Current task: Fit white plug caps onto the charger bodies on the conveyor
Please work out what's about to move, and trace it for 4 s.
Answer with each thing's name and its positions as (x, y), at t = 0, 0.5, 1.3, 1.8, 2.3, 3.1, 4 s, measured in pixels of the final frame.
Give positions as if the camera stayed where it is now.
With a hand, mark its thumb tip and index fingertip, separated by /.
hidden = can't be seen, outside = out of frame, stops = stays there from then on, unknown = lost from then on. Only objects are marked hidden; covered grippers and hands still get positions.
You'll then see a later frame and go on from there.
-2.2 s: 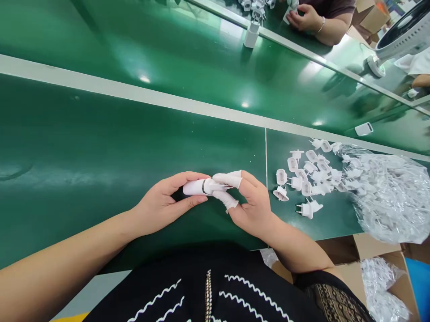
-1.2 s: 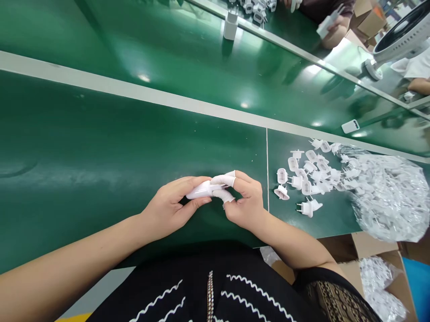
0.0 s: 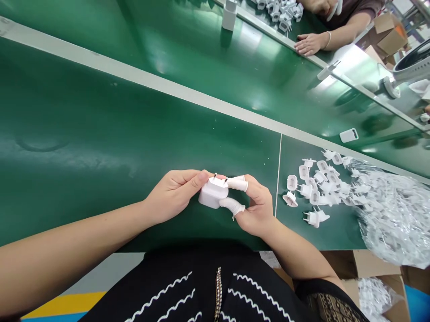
white charger body: (211, 196) (218, 191) (233, 171) (219, 64) (241, 73) (196, 32) (196, 32)
white two-pin plug cap: (218, 184) (218, 193) (229, 165) (214, 59) (206, 42) (187, 3) (187, 3)
white charger body: (349, 135) (349, 135) (349, 135) (349, 135) (349, 135) (394, 124) (232, 173)
white two-pin plug cap: hidden hidden hidden hidden (280, 154) (303, 149) (256, 169)
left hand: (215, 172)/(223, 186) (215, 199)/(231, 178) (208, 168)/(207, 151) (206, 70)/(198, 62) (230, 77)/(220, 47) (297, 106)/(289, 108) (237, 182)/(230, 170)
right hand: (221, 196)/(220, 188) (228, 197)/(236, 174) (279, 159)/(295, 148) (293, 165)/(287, 152) (281, 159)/(281, 146) (307, 144)/(301, 135) (253, 173)/(255, 161)

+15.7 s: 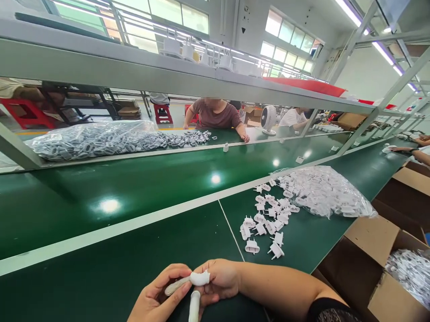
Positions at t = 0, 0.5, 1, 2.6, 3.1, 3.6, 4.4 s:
right hand: (183, 285)/(183, 291) (181, 287)/(188, 296) (180, 289)/(189, 299) unknown

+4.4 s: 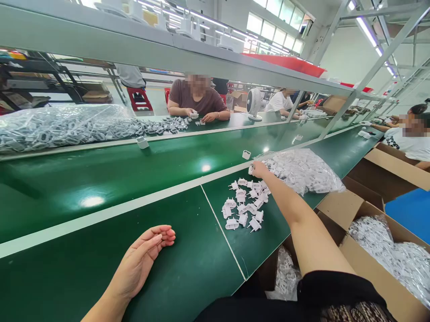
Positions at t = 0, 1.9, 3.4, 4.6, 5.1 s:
white charger body: (247, 155) (221, 158) (157, 247) (160, 252) (153, 248)
white two-pin plug cap: (252, 170) hidden (157, 229) (158, 237) (149, 235)
left hand: (167, 231)/(171, 226) (224, 157)/(219, 157) (164, 248)/(169, 241) (172, 255)/(180, 240) (167, 243)/(174, 235)

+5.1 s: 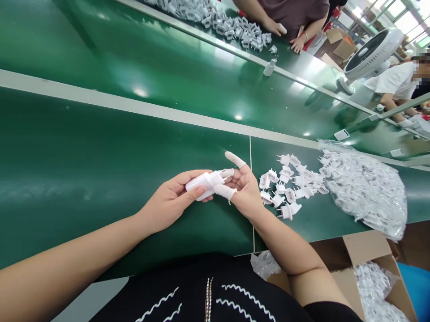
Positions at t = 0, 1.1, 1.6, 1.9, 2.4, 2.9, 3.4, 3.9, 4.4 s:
white charger body: (200, 186) (198, 191) (211, 206) (221, 206) (211, 120) (145, 51) (131, 46) (131, 46) hidden
white two-pin plug cap: (216, 180) (197, 172) (208, 185) (220, 190) (201, 108) (131, 32) (114, 26) (114, 26) hidden
white charger body: (341, 135) (341, 135) (341, 135) (341, 135) (341, 135) (341, 135) (341, 135) (341, 135) (310, 118)
white two-pin plug cap: hidden hidden hidden hidden hidden (283, 159) (281, 157) (266, 148) (265, 146)
left hand: (209, 185)/(212, 176) (197, 188)/(200, 178) (191, 178)/(206, 175) (203, 188)/(205, 174) (205, 126)/(188, 111) (162, 77)/(129, 56) (172, 104)/(130, 72) (269, 116)/(265, 108) (290, 116)/(284, 113)
right hand: (208, 190)/(219, 158) (206, 197)/(205, 184) (207, 198)/(198, 185) (213, 195)/(202, 182) (216, 182)/(222, 155) (254, 176)/(254, 162) (259, 174)/(262, 159) (256, 174)/(251, 165) (243, 182)/(238, 169)

